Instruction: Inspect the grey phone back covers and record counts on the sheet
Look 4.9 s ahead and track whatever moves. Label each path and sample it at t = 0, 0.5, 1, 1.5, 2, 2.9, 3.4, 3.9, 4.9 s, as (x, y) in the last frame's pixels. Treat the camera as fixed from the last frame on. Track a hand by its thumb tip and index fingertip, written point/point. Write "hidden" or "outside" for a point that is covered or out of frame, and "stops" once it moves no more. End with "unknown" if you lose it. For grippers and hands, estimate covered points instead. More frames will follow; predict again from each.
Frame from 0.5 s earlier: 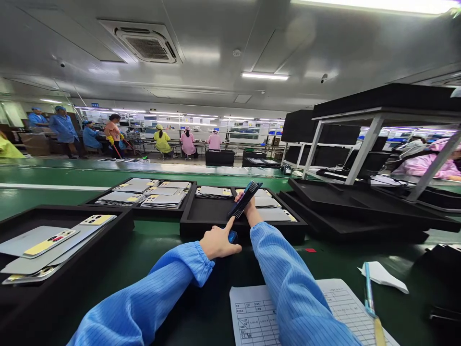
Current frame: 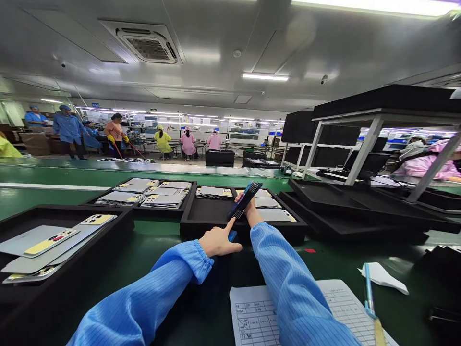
stack of grey phone back covers: (245, 201) (245, 200) (245, 201) (228, 206) (212, 210) (209, 215) (215, 216) stops
stack of grey phone back covers: (230, 238) (230, 238) (230, 238) (230, 238) (215, 285) (215, 283) (252, 257) (265, 275) (265, 277)
left hand: (240, 247)/(231, 218) (240, 245)/(232, 219) (240, 244)/(232, 219) (254, 265)/(244, 238) (254, 298)/(251, 291) (249, 289)/(247, 278) (255, 226)/(248, 214) (271, 243)/(273, 225) (266, 242)/(270, 225)

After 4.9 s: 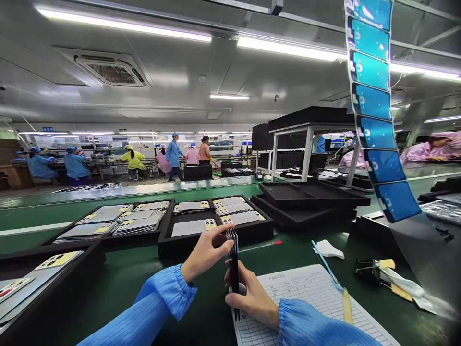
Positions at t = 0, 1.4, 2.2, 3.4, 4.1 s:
stack of grey phone back covers: (234, 272) (232, 258) (198, 214) (193, 221) (190, 219)
left hand: (232, 241)/(236, 226) (195, 210)/(195, 207) (190, 222)/(188, 222) (180, 221)/(179, 220) unknown
right hand: (226, 298)/(222, 266) (231, 278)/(235, 256) (202, 210)/(203, 208) (194, 197)/(194, 197) (192, 199)/(192, 198)

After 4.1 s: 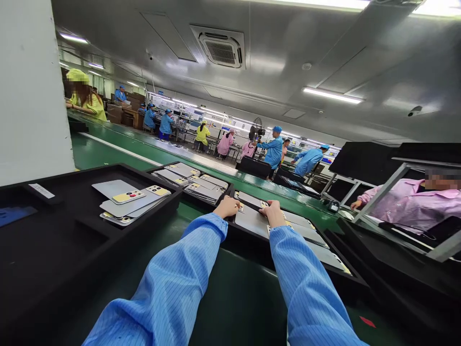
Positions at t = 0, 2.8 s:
stack of grey phone back covers: (251, 201) (281, 281)
right hand: (256, 193)/(256, 192) (365, 320)/(358, 319)

